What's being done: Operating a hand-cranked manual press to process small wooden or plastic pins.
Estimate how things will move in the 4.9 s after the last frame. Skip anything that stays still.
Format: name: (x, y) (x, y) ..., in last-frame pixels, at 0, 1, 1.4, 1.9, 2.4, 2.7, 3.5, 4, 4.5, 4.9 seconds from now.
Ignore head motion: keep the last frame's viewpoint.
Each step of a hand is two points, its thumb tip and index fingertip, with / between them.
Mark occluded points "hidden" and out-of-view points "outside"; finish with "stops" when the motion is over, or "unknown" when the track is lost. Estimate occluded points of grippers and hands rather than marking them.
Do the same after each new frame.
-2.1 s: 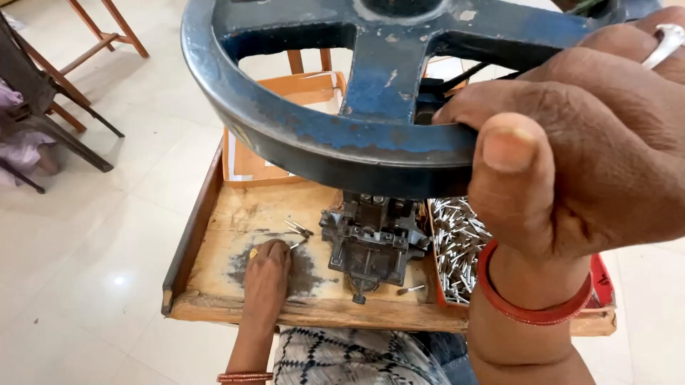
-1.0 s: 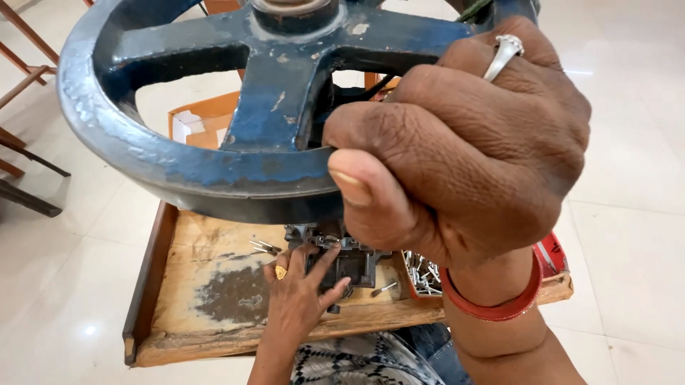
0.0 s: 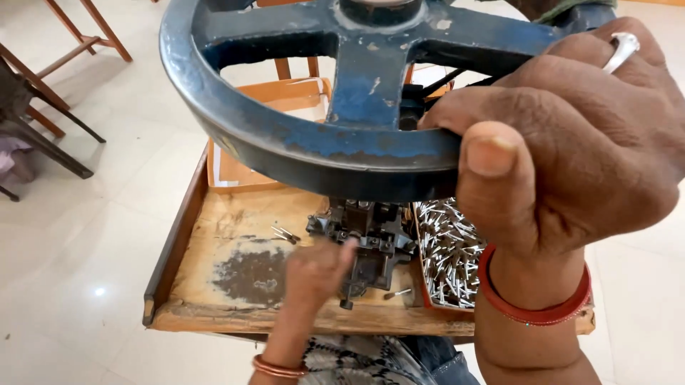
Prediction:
blue metal press handwheel: (377, 41) (416, 48) (436, 50) (390, 46) (386, 58) (364, 65) (401, 46) (422, 54) (417, 47) (370, 61)
brown-tipped silver pin: (284, 236) (359, 246) hidden hidden hidden hidden hidden hidden hidden hidden
brown-tipped silver pin: hidden hidden hidden hidden (308, 261) (329, 255) (382, 241) hidden hidden hidden
left hand: (352, 242)/(334, 267) (362, 252)/(359, 247) (376, 279)/(356, 244) (374, 274)/(362, 243) (379, 256)/(389, 244) (338, 261)/(336, 278) (343, 256)/(340, 246) (376, 278)/(358, 246) (361, 271)/(354, 254) (364, 263)/(369, 249)
right hand: (498, 126)/(458, 111) (434, 131)/(427, 120) (436, 149)/(431, 118) (286, 112)/(344, 149) (494, 147)/(458, 129) (510, 175)/(461, 122) (458, 131)/(432, 117) (437, 145)/(438, 115) (243, 131)/(297, 181) (427, 160)/(418, 139)

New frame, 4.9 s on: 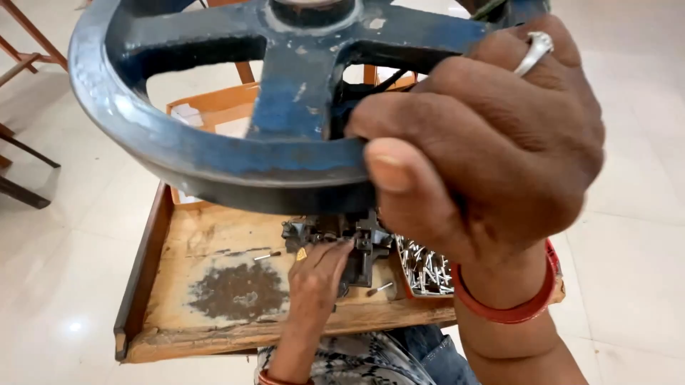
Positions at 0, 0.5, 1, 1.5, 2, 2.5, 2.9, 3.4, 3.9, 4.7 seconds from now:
blue metal press handwheel: (310, 45) (315, 44) (346, 36) (357, 39) (350, 17) (323, 109) (330, 163) (321, 62) (286, 3) (310, 27)
brown-tipped silver pin: (267, 256) (274, 249) (346, 241) hidden hidden hidden hidden hidden hidden hidden
left hand: (349, 256)/(352, 242) (267, 255)/(262, 251) (343, 253)/(338, 246) (363, 276)/(346, 235) (354, 268)/(345, 251) (365, 256)/(372, 243) (376, 287)/(375, 281) (418, 280)/(429, 260) (226, 269)/(202, 253) (230, 268)/(166, 260)
right hand: (376, 142)/(372, 122) (421, 136)/(392, 103) (418, 127)/(393, 102) (392, 129)/(383, 107) (157, 100)/(223, 129) (448, 144)/(409, 123) (403, 133)/(383, 134) (381, 123)/(377, 117) (397, 128)/(385, 124) (449, 112)/(412, 112)

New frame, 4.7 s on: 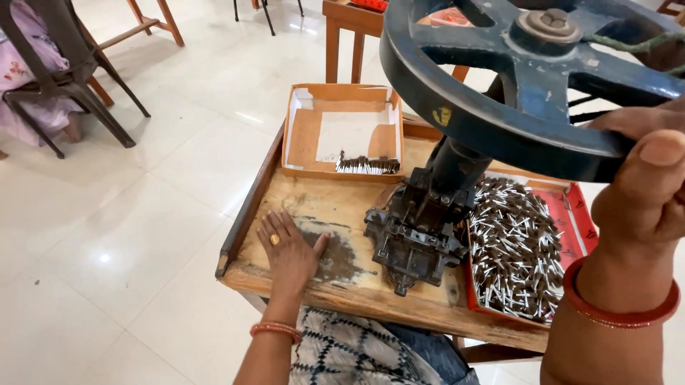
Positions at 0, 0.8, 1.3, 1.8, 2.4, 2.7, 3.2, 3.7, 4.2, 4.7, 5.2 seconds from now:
blue metal press handwheel: (544, 51) hidden hidden (452, 82) (532, 46) (529, 42) (532, 43) (524, 50) stops
bunch of brown-tipped silver pins: (367, 165) (367, 165) (367, 165) (367, 165) (367, 165) (351, 163) (349, 167) (347, 170) (345, 174) (368, 226) (348, 237)
left hand: (326, 232)/(278, 209) (268, 236)/(273, 230) unknown

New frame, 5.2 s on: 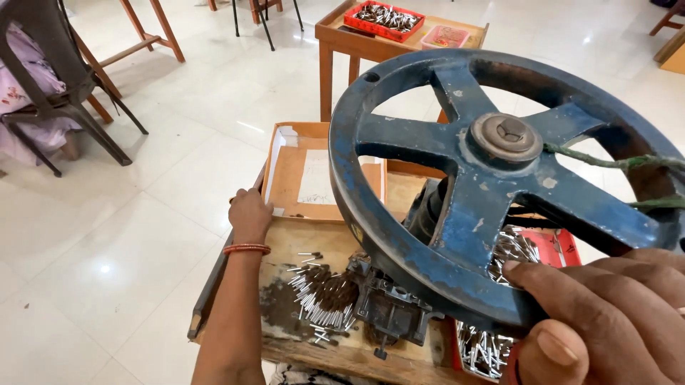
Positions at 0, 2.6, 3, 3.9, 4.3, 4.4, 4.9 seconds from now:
blue metal press handwheel: (501, 160) hidden (511, 157) (557, 224) (595, 234) (589, 230) (578, 221)
shallow orange cardboard tray: (323, 173) (338, 179) stops
bunch of brown-tipped silver pins: (324, 297) (324, 297) (326, 307) (352, 324) stops
left hand: (265, 201)/(254, 196) (292, 266)/(298, 238) (320, 285)/(305, 258) (301, 284)/(296, 280) (394, 323)/(394, 316) (392, 324)/(393, 321) (404, 345)/(404, 317)

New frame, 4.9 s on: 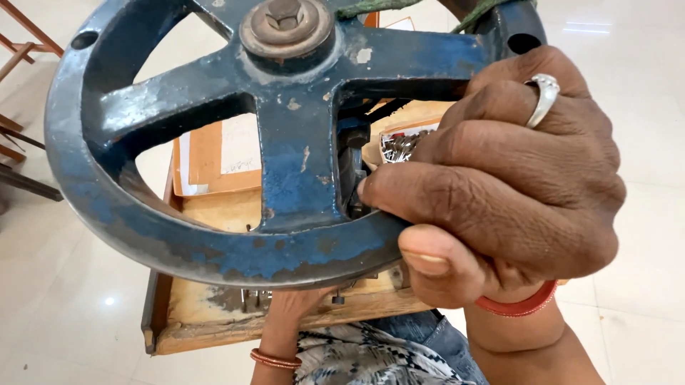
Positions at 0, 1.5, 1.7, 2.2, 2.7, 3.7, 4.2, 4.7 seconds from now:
blue metal press handwheel: (287, 70) (266, 64) (276, 66) (243, 65) (283, 65) (240, 68) (236, 69) (243, 67)
left hand: (348, 277)/(340, 251) (220, 252)/(219, 255) (221, 255)/(220, 254) (221, 255)/(217, 255) (335, 262)/(329, 248) (338, 260)/(339, 247) (251, 239)/(248, 245) (288, 262)/(278, 257)
right hand: (408, 253)/(385, 174) (421, 227)/(387, 154) (415, 245)/(390, 168) (373, 269)/(365, 170) (338, 274)/(357, 199) (299, 269)/(325, 204) (404, 249)/(386, 154) (401, 261)/(376, 168)

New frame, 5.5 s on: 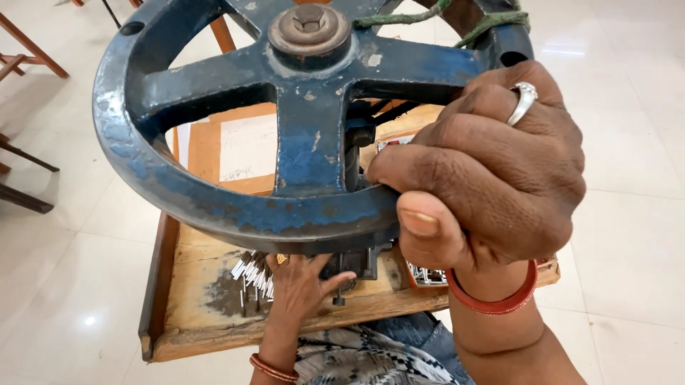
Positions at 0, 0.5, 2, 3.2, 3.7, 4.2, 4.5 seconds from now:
blue metal press handwheel: (310, 64) (303, 71) (273, 67) (309, 44) (281, 61) (280, 55) (298, 59)
brown-tipped silver pin: hidden hidden (225, 259) (338, 231) hidden hidden hidden
left hand: (355, 276)/(332, 245) (342, 262)/(330, 244) (228, 271)/(222, 267) (352, 272)/(339, 238) (343, 260)/(340, 243) (264, 261)/(256, 277) (226, 267)/(223, 269)
right hand: (406, 196)/(388, 151) (166, 201)/(239, 205) (407, 195)/(385, 138) (421, 169)/(390, 141) (353, 194)/(361, 166) (420, 124)/(394, 126) (416, 156)/(387, 132)

